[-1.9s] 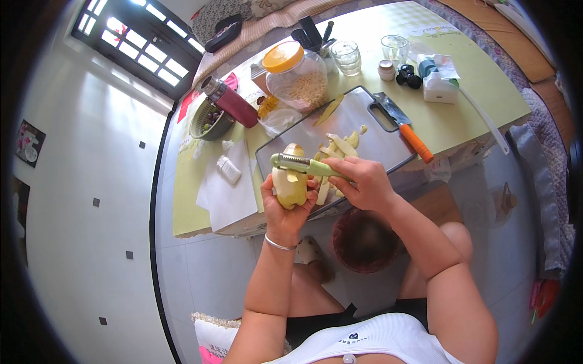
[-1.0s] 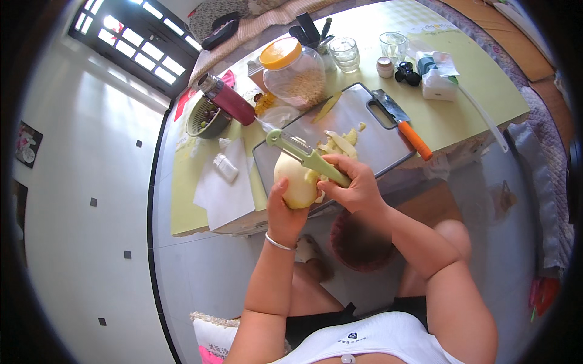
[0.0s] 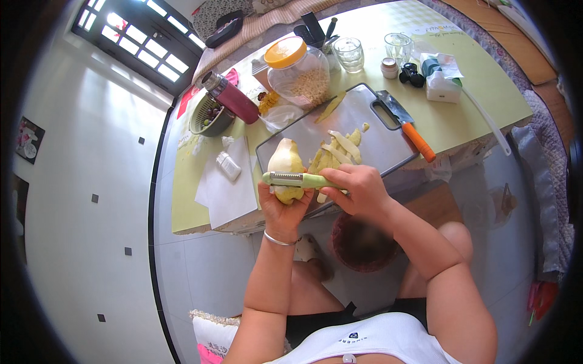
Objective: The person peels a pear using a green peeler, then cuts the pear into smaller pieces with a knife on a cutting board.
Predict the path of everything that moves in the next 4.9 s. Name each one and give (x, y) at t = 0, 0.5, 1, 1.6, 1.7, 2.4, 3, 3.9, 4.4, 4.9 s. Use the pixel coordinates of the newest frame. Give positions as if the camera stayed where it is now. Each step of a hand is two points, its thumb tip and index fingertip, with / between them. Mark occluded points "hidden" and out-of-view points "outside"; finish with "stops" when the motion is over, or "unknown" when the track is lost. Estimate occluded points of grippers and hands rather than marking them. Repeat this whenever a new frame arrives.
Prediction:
green peeler: (304, 181) (321, 155) (335, 137) (327, 141) (312, 161) (303, 181) (311, 166) (328, 141) (327, 159) (330, 156)
left hand: (259, 176)/(286, 161) (268, 176)/(295, 160) (260, 178)/(287, 159) (264, 177)/(285, 159) (264, 174)/(283, 160) (266, 177)/(281, 166) (274, 177)/(290, 164) (289, 188)/(284, 169) (287, 183)/(274, 170) (280, 190)/(263, 164)
right hand: (323, 191)/(324, 176) (333, 167)/(336, 154) (346, 156)/(350, 139) (342, 160)/(344, 144) (332, 178)/(331, 160) (326, 190)/(322, 174) (331, 179)/(329, 164) (343, 159)/(345, 151) (342, 172)/(351, 172) (345, 169)/(354, 168)

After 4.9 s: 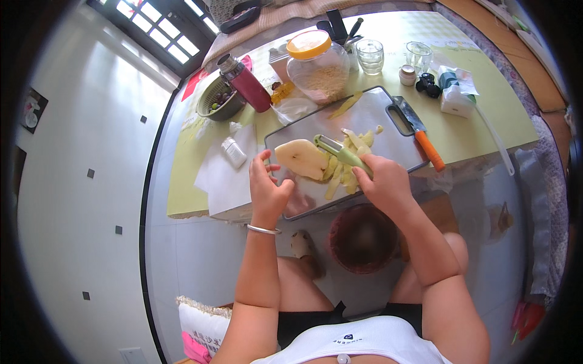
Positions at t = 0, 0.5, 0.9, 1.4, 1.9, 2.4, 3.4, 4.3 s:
pear: (302, 159) (307, 160) (306, 157) (298, 169) (309, 171) (305, 174) (294, 166) (280, 178)
green peeler: (343, 154) (343, 155) (346, 148) (323, 154) (324, 157) (326, 153) (335, 146) (334, 145)
left hand: (287, 182)/(272, 153) (297, 178)/(302, 134) (301, 173)/(296, 138) (290, 171)/(304, 152) (308, 179)/(311, 151) (297, 182)/(308, 155) (281, 174)/(304, 153) (244, 193)/(305, 168)
right hand: (356, 168)/(364, 168) (356, 169)/(364, 169) (358, 164)/(362, 160) (341, 176)/(342, 157) (344, 177)/(344, 157) (345, 171)/(346, 152) stops

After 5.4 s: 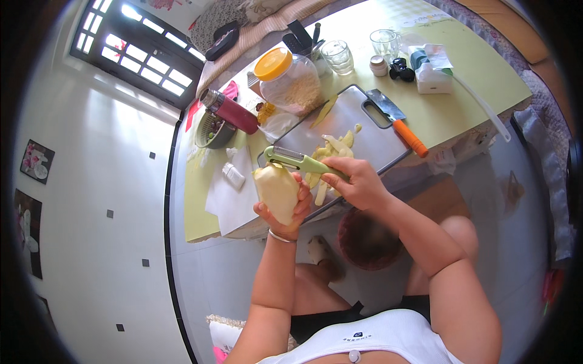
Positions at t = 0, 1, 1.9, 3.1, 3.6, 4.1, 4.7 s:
pear: (277, 192) (271, 195) (264, 199) (279, 193) (280, 196) (282, 188) (281, 179)
green peeler: (306, 164) (296, 172) (308, 160) (302, 166) (302, 169) (324, 161) (349, 130)
left hand: (252, 206)/(295, 176) (245, 205)/(291, 177) (240, 214)/(285, 190) (253, 195)/(290, 170) (255, 195)/(292, 171) (271, 198)/(294, 170) (295, 190)/(272, 179)
right hand: (323, 177)/(321, 166) (318, 187)/(315, 168) (331, 174)/(331, 158) (322, 182)/(317, 165) (322, 181)/(317, 165) (342, 168)/(341, 159) (367, 149)/(365, 130)

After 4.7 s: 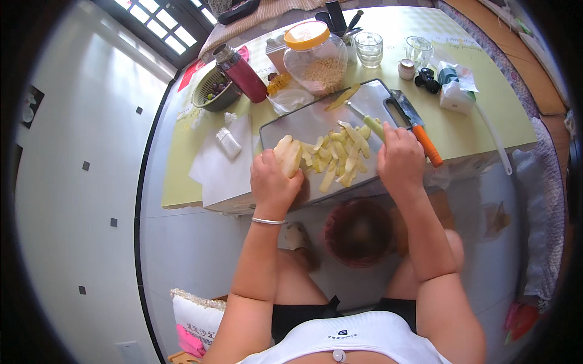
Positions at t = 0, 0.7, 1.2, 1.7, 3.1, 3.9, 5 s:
pear: (288, 156) (292, 158) (288, 160) (297, 149) (310, 136) (272, 145) (315, 134)
knife with orange handle: (417, 126) (420, 121) (317, 173) (301, 167) (309, 158) (402, 114) (383, 125)
small peeled pear piece: hidden hidden hidden hidden (301, 154) (293, 247) hidden
left hand: (296, 171)/(274, 153) (285, 183)/(270, 165) (285, 171)/(277, 163) (292, 164)/(285, 159) (307, 159)/(293, 153) (259, 258)/(289, 226) (322, 149)/(288, 119)
right hand: (382, 145)/(385, 126) (425, 139)/(430, 119) (347, 192)/(334, 159) (329, 186)/(310, 160) (335, 177)/(322, 155) (409, 146)/(413, 121) (393, 162)/(395, 130)

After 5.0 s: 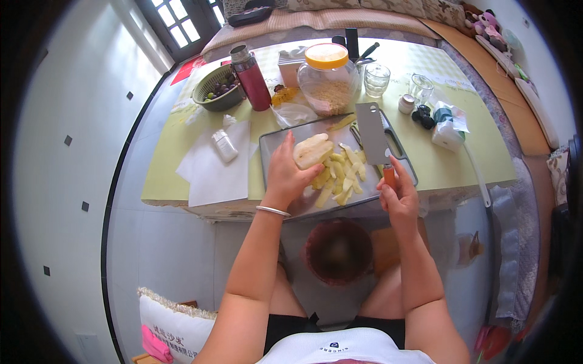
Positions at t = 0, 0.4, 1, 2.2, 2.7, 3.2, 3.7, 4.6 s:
pear: (312, 151) (309, 154) (312, 161) (297, 186) (279, 169) (298, 163) (307, 160) (307, 160)
knife with orange handle: (380, 152) (380, 156) (354, 182) (353, 181) (365, 170) (375, 167) (389, 173) (409, 151)
left hand: (318, 167)/(289, 132) (315, 167)/(291, 142) (308, 167)/(308, 157) (295, 177)/(296, 163) (262, 168)/(276, 157) (298, 177)/(278, 149) (326, 187)/(333, 153) (324, 184)/(320, 166)
right hand: (385, 187)/(390, 157) (381, 190)/(385, 163) (352, 206)/(345, 187) (355, 202)/(343, 185) (357, 194)/(357, 173) (371, 190)/(367, 173) (384, 189)/(377, 179) (404, 174)/(406, 159)

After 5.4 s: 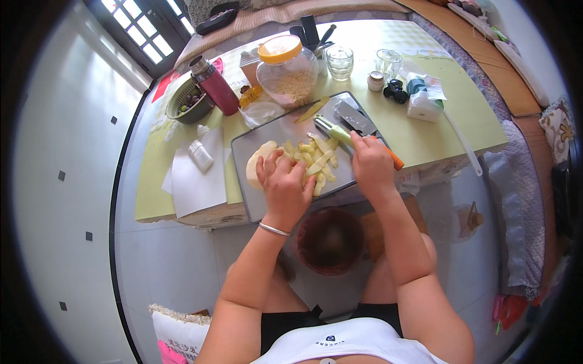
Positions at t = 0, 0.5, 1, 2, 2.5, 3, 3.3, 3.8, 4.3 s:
green peeler: (337, 133) (355, 118) (375, 111) (358, 116) (334, 130) (340, 136) stops
knife with orange handle: (363, 127) (363, 127) (363, 127) (353, 134) (352, 134) (352, 134) (352, 134) (352, 134) (362, 130)
left hand: (312, 179)/(305, 165) (310, 177)/(304, 166) (302, 179)/(301, 170) (298, 181)/(297, 170) (301, 177)/(301, 167) (293, 175)/(294, 164) (285, 176)/(285, 164) (279, 174)/(247, 143) (272, 166)/(255, 144)
right hand: (355, 152)/(351, 134) (370, 139)/(366, 122) (396, 133)/(390, 115) (381, 136)/(374, 120) (353, 152)/(348, 143) (341, 212)/(339, 202) (339, 222)/(337, 214) (336, 195)/(341, 194) (379, 151)/(376, 136)

